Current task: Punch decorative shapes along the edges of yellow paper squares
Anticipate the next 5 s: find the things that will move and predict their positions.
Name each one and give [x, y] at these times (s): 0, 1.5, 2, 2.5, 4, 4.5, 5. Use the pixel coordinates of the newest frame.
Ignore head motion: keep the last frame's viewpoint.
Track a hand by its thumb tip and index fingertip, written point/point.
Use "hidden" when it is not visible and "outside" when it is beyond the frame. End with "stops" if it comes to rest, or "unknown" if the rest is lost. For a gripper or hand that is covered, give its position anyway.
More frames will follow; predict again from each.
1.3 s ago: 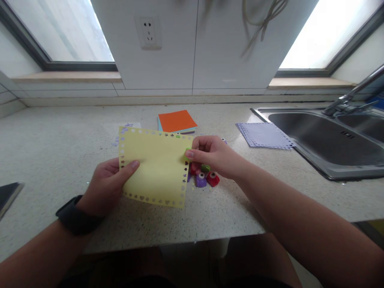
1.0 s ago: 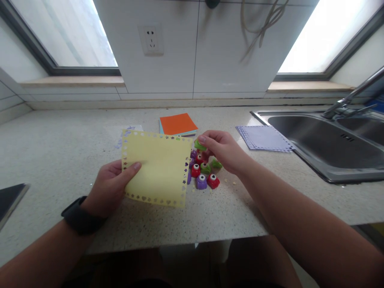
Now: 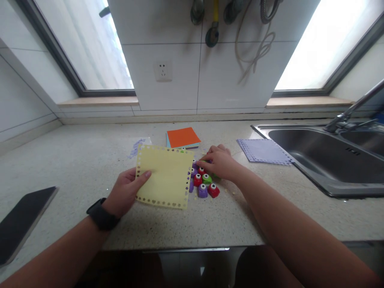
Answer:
yellow paper squares with punched edges: [164, 177] [186, 138] [179, 135] [185, 138] stops
left hand: [152, 173]/[155, 170] [184, 150]/[183, 147] [178, 145]/[178, 144] stops
right hand: [197, 163]/[200, 165] [218, 136]/[213, 139] [221, 139]/[217, 138] [219, 152]/[214, 148] [220, 152]/[214, 150] [217, 154]/[212, 153] [224, 146]/[219, 145]

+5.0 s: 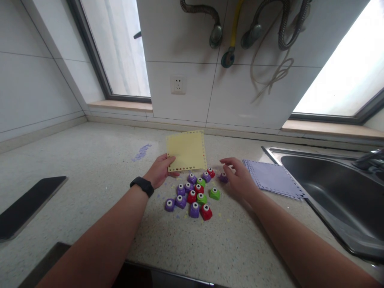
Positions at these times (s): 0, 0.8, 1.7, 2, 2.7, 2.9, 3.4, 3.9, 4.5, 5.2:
yellow paper squares with punched edges: [187, 151] [179, 145] [179, 144] [179, 144] [181, 145] [181, 145] [181, 144] [183, 144] [186, 163] [185, 166]
purple craft punch: [181, 190] [181, 190] [181, 190] [181, 190] [184, 191] [185, 191] [218, 160] [205, 171] [217, 173] [228, 159]
left hand: [177, 158]/[180, 156] [171, 154]/[173, 151] [170, 153]/[172, 151] [170, 153]/[173, 151] [172, 153]/[175, 152] [173, 153]/[175, 151] [173, 153]/[175, 151] [176, 154]/[178, 150] [163, 147]/[172, 149] [179, 159]/[179, 157]
right hand: [225, 166]/[221, 163] [212, 187]/[207, 186] [197, 219]/[185, 195] [192, 218]/[184, 189] [183, 192]/[181, 189] [183, 192]/[183, 191] [220, 157]/[222, 157] [199, 178]/[198, 164] [214, 181]/[209, 168] [223, 168]/[223, 151]

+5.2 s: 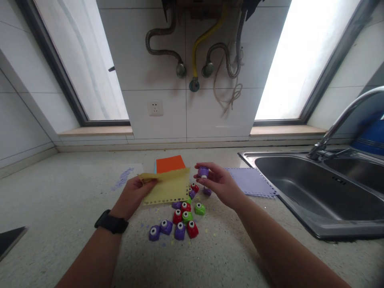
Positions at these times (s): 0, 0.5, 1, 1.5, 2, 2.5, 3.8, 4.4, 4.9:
yellow paper squares with punched edges: [166, 186] [166, 186] [168, 188] [168, 188] [168, 189] [169, 189] [169, 194] stops
purple craft punch: [203, 173] [203, 174] [201, 176] [202, 176] [202, 176] [201, 176] [193, 186] [191, 190] [191, 191]
left hand: [158, 181]/[159, 178] [155, 180]/[156, 178] [157, 182]/[158, 180] [156, 183]/[158, 180] [157, 183]/[158, 181] [157, 183]/[158, 180] [162, 187]/[164, 183] [164, 187]/[166, 186] [165, 187]/[166, 186]
right hand: [198, 182]/[197, 166] [198, 184]/[203, 168] [197, 187]/[199, 170] [196, 186]/[199, 170] [196, 187]/[200, 170] [196, 186]/[200, 170] [192, 183]/[193, 189] [190, 186]/[196, 193] [189, 188]/[195, 193]

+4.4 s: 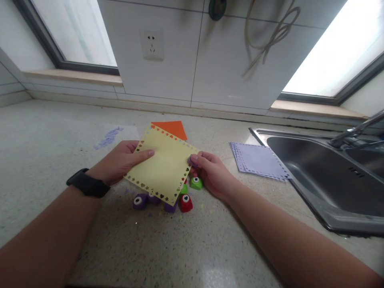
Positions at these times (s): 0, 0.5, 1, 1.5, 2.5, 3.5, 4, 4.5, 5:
yellow paper squares with punched edges: [162, 164] [162, 164] [161, 164] [163, 164] [162, 164] [158, 153] [156, 152] [161, 167] [160, 168]
purple craft punch: [191, 161] [191, 162] [191, 163] [191, 162] [193, 160] [198, 162] [197, 167] [195, 174] [195, 174]
left hand: [156, 152]/[159, 152] [157, 153]/[160, 152] [157, 152]/[160, 151] [157, 154]/[161, 151] [157, 153]/[161, 151] [149, 143]/[152, 142] [147, 142]/[151, 141] [153, 152]/[158, 150] [153, 152]/[159, 150]
right hand: [191, 155]/[197, 164] [189, 157]/[196, 165] [188, 158]/[195, 165] [188, 159]/[197, 165] [190, 155]/[197, 163] [192, 162]/[192, 156] [193, 166]/[196, 171] [193, 158]/[195, 165] [195, 156]/[198, 162]

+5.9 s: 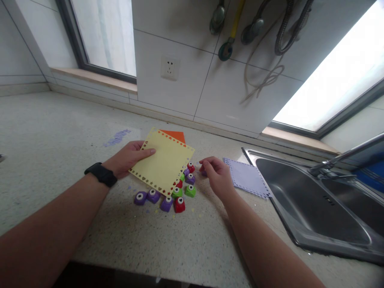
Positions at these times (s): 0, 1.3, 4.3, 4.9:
yellow paper squares with punched edges: [162, 162] [158, 147] [161, 159] [162, 168]
purple craft punch: [166, 203] [162, 211] [207, 162] [201, 162]
left hand: [157, 151]/[161, 149] [152, 142]/[154, 138] [149, 148]/[148, 144] [157, 153]/[156, 149]
right hand: [203, 162]/[200, 164] [161, 220]/[160, 209] [198, 170]/[203, 156] [199, 160]/[195, 163]

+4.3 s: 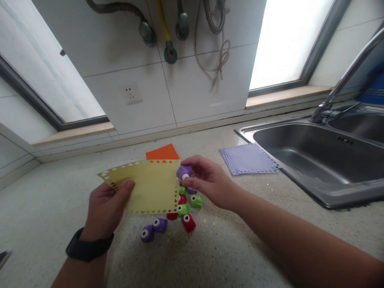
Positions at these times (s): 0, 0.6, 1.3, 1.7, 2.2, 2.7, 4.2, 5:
yellow paper squares with punched edges: [150, 186] [155, 194] stops
left hand: [133, 182]/[132, 178] [142, 183]/[142, 178] [145, 183]/[146, 177] stops
right hand: [181, 185]/[182, 167] [181, 173]/[181, 176] [180, 175]/[186, 178] [180, 177]/[188, 181] stops

